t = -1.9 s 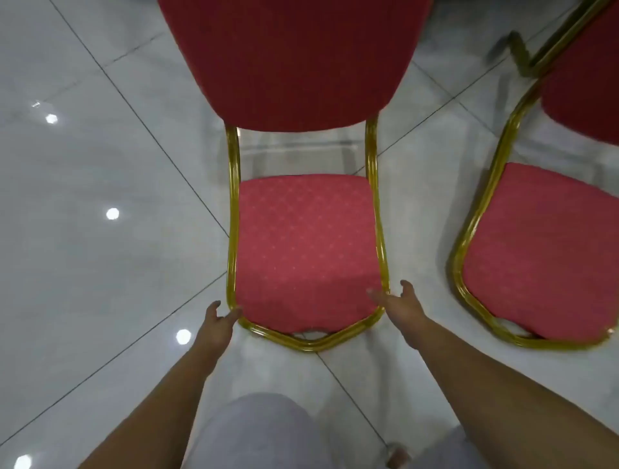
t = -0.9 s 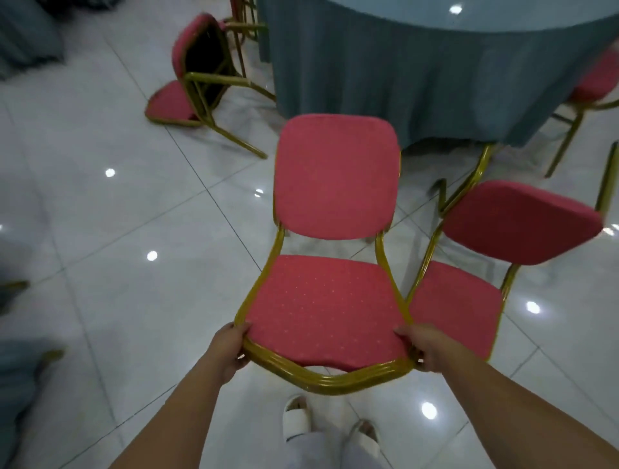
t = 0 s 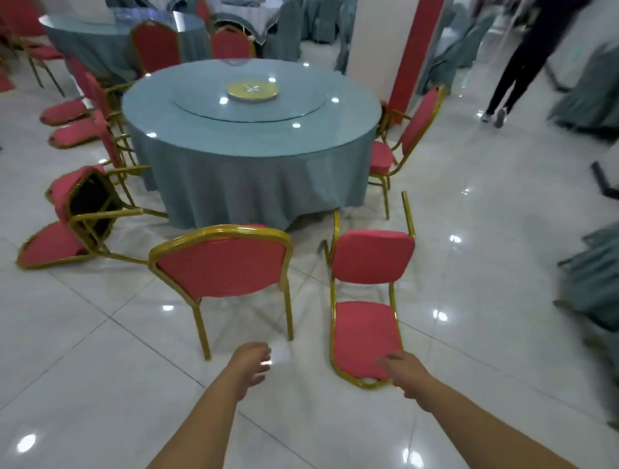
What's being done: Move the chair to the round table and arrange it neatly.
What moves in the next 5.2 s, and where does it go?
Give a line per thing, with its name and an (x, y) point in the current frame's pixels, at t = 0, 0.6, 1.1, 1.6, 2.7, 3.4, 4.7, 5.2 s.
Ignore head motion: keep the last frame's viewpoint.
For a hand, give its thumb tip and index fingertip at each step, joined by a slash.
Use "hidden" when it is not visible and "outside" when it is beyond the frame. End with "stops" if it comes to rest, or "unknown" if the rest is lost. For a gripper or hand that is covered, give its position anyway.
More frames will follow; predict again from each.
red padded chair with gold frame: (368, 293) (368, 293) (368, 293) (368, 293) (398, 238) (420, 190) hidden hidden
left hand: (269, 350)/(270, 351) (384, 355)/(383, 354) (398, 362)/(392, 360) (346, 356)/(333, 357) (382, 251)/(386, 254) (463, 218)/(457, 221) (471, 114)/(469, 117) (441, 94)/(439, 96)
right hand: (375, 358)/(383, 359) (483, 347)/(483, 347) (475, 348)/(477, 343) (397, 350)/(410, 350) (473, 237)/(473, 236) (516, 223)/(513, 224) (507, 111)/(507, 115) (464, 88)/(463, 92)

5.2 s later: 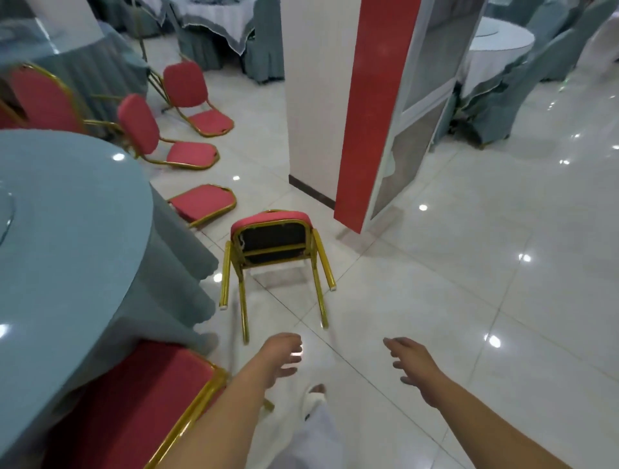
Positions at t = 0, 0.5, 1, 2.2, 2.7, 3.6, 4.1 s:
red padded chair with gold frame: (275, 247) (275, 247) (275, 247) (272, 230) (264, 177) (270, 185) (279, 187)
left hand: (301, 342)/(302, 341) (267, 247)/(267, 252) (253, 224)/(252, 228) (246, 229)/(237, 240) (237, 178)/(224, 181) (277, 225)/(266, 223) (295, 224)/(284, 221)
right hand: (384, 339)/(385, 346) (362, 233)/(364, 242) (340, 191)/(344, 200) (292, 218)/(303, 227) (290, 169)/(297, 174) (316, 216)/(315, 213) (342, 195)/(342, 196)

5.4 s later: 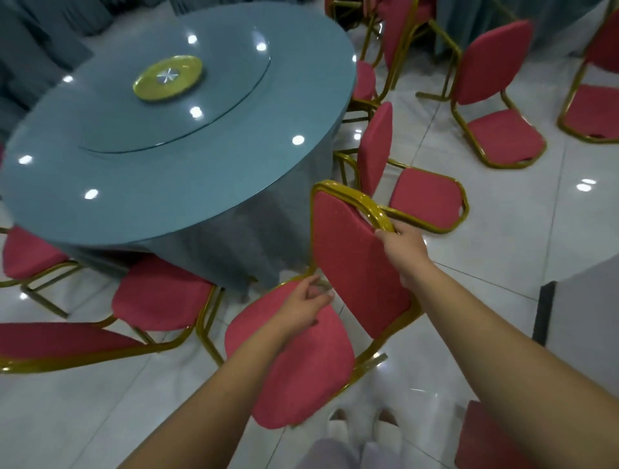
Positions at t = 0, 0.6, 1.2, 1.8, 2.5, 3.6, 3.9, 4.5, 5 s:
red padded chair with gold frame: (334, 309) (312, 280) hidden hidden (298, 286) stops
red padded chair with gold frame: (397, 179) (397, 179) (397, 179) (397, 179) (397, 179) (387, 192) (390, 192) (436, 141) (443, 160)
left hand: (332, 292)/(325, 276) (337, 160)/(329, 138) (465, 151)/(460, 148) (434, 129)/(436, 130) (479, 130)/(477, 129) (429, 221)/(430, 229) (437, 221)/(438, 229) (523, 145)/(524, 150) (533, 132)/(542, 131)
right hand: (376, 230)/(371, 232) (369, 176)/(360, 197) (531, 141)/(524, 154) (531, 70)/(529, 78) (502, 74)/(496, 78) (438, 181)/(442, 181) (451, 179)/(453, 181) (527, 80)/(524, 87) (532, 42)/(536, 52)

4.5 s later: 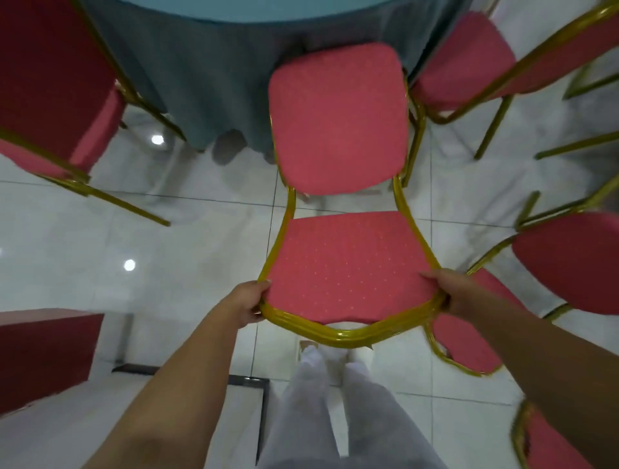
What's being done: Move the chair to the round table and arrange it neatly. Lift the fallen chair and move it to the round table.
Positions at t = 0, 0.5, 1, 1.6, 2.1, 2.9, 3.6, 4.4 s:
red padded chair with gold frame: (343, 203) (298, 214) (300, 186) (300, 186) hidden hidden hidden hidden
left hand: (271, 282)/(274, 288) (192, 258)/(195, 269) (305, 189)/(309, 183) outside outside outside outside outside
right hand: (415, 274)/(416, 278) (392, 225)/(386, 243) (462, 243)/(460, 242) outside outside outside outside outside

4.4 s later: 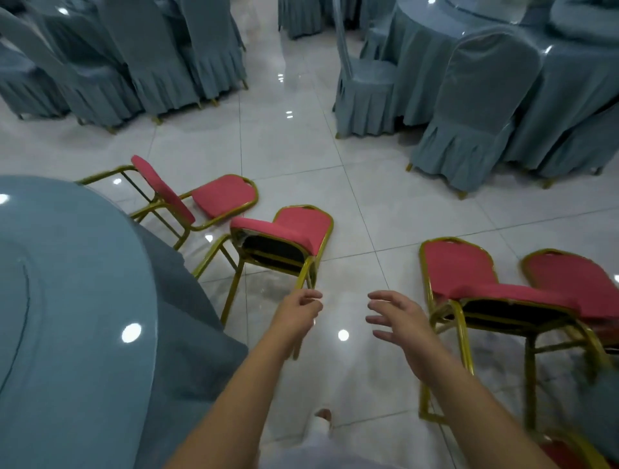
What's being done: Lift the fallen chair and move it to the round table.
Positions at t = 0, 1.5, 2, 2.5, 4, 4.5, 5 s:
red padded chair with gold frame: (276, 250) (276, 250) (276, 250) (276, 250) (302, 232) (295, 238) (249, 284)
left hand: (319, 301)/(322, 295) (296, 135)/(286, 142) (310, 134)/(305, 156) (340, 144)/(337, 159) (347, 163)/(348, 168) (359, 138)/(360, 142) (344, 131)/(340, 139)
right hand: (370, 302)/(367, 296) (348, 109)/(345, 109) (296, 105)/(284, 111) (304, 120)/(292, 127) (308, 148)/(309, 151) (309, 112)/(307, 115) (309, 104)/(312, 109)

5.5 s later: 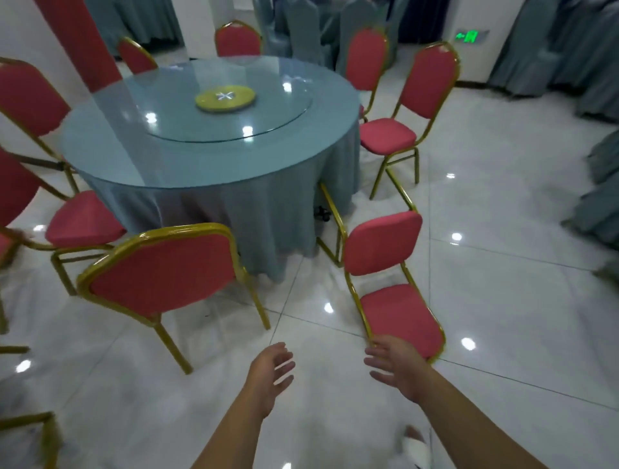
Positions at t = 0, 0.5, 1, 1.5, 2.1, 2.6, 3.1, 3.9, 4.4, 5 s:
red padded chair with gold frame: (385, 271) (385, 271) (385, 271) (385, 271) (385, 271) (388, 281) (419, 231) (419, 139) (414, 122) hidden
left hand: (285, 348)/(288, 349) (422, 346)/(420, 339) (437, 355)/(428, 351) (460, 357)/(441, 349) (401, 350)/(384, 352) (386, 343)/(380, 344) (424, 286)/(421, 293) (415, 175)/(403, 179) (391, 212)/(382, 213) (302, 315)/(293, 319)
right hand: (371, 339)/(368, 344) (510, 338)/(508, 342) (581, 352)/(579, 349) (556, 312)/(545, 301) (445, 332)/(451, 316) (437, 323)/(437, 320) (493, 262)/(488, 250) (440, 139)/(431, 138) (392, 169)/(372, 169) (309, 247)/(299, 249)

